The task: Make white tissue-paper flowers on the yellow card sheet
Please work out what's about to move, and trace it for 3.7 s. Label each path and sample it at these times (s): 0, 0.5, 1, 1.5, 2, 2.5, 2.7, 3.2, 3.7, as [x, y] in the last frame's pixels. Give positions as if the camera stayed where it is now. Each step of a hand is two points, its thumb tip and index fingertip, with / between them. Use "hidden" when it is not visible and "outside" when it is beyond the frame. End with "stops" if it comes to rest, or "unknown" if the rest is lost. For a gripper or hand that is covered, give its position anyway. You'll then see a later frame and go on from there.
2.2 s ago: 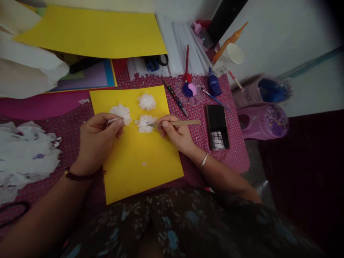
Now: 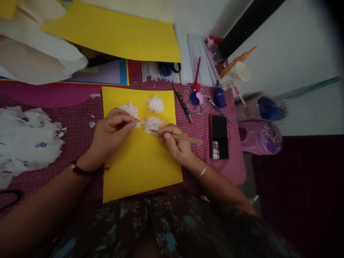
flat wooden stick: [177, 137] [170, 146] [176, 137] [177, 141] [161, 152] [147, 157] [143, 158] [144, 154] [154, 155]
small white tissue-paper petal: [137, 125] [140, 125] [147, 126] [150, 127] [151, 126] [146, 125] [147, 126] [147, 125] [150, 126]
left hand: [135, 124]/[136, 125] [138, 126]/[135, 125] [140, 129]/[142, 134] [144, 126]/[147, 128] [146, 126]/[147, 126] [143, 121]/[142, 122] [143, 124]/[142, 127] [143, 124]/[141, 127] [145, 129]/[143, 130]
right hand: [162, 134]/[154, 136] [157, 140]/[149, 140] [163, 133]/[157, 135] [164, 137]/[156, 138] [151, 143]/[146, 140] [143, 146]/[141, 145] [141, 145]/[140, 144] [142, 143]/[143, 142] [150, 148]/[148, 147]

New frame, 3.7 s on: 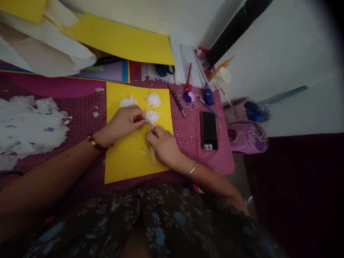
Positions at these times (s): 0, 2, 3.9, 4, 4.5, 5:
flat wooden stick: [152, 145] [169, 129] hidden hidden hidden hidden
right hand: [148, 139]/[146, 139] [170, 130]/[165, 131] [173, 122]/[166, 119] stops

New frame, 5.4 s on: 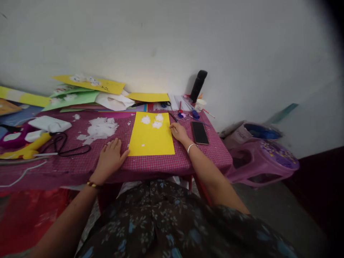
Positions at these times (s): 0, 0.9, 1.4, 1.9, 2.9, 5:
flat wooden stick: hidden [171, 131] [179, 124] [174, 125] hidden [178, 134]
yellow hot glue gun: [31, 148] [31, 148] [31, 148] [31, 148] [31, 148] [42, 111]
left hand: [126, 151]/[120, 142] [122, 149]/[121, 152] [132, 149]/[134, 142] [132, 149]/[135, 143] [131, 149]/[136, 149] [56, 112]/[53, 113]
right hand: [173, 129]/[169, 129] [172, 130]/[170, 130] [175, 124]/[175, 124] [172, 125]/[171, 126] [171, 129]/[170, 129] unknown

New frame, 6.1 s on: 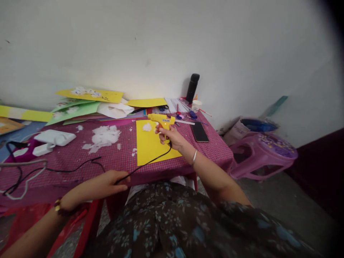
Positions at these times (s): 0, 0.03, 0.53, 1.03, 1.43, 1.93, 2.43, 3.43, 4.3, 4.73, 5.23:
yellow hot glue gun: [163, 123] [163, 123] [167, 131] [167, 142] [166, 150] [165, 153] [169, 153] [168, 154] [168, 149] [169, 148] [166, 131]
left hand: [129, 188]/[126, 189] [126, 190]/[123, 191] [138, 156]/[137, 155] unknown
right hand: [157, 130]/[158, 128] [158, 130]/[158, 129] [162, 135]/[166, 138] [159, 145]/[161, 143] [158, 149]/[162, 150] [155, 150]/[161, 152] [158, 149]/[163, 153] [159, 151]/[164, 153] [158, 149]/[163, 151] [159, 148]/[163, 150] [159, 136]/[162, 140]

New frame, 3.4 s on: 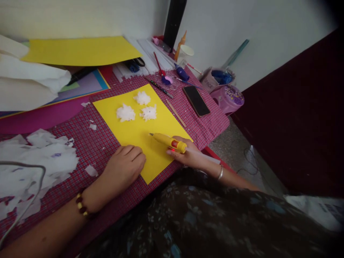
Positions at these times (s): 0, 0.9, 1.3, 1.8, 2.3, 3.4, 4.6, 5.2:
yellow hot glue gun: [170, 143] [168, 137] [168, 137] [165, 118] [162, 120] [169, 124] [170, 127] [171, 125]
left hand: [144, 158]/[143, 162] [145, 157]/[144, 159] [145, 159]/[146, 160] [147, 156]/[144, 162] [122, 125]/[116, 144] [131, 132]/[121, 147] [130, 134]/[125, 143] [131, 134]/[124, 143]
right hand: [166, 151]/[172, 150] [162, 148]/[168, 146] [163, 146]/[166, 144] [162, 132]/[165, 135] [162, 133]/[164, 128] [167, 136]/[177, 132] [167, 140]/[174, 137] [169, 139]/[170, 134]

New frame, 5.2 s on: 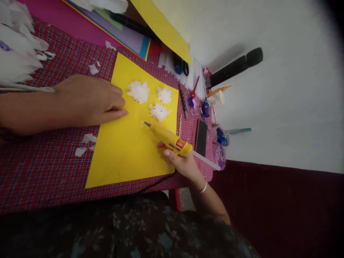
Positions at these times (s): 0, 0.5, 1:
right hand: [160, 150]/[161, 146] [156, 151]/[163, 153] [158, 153]/[162, 151]

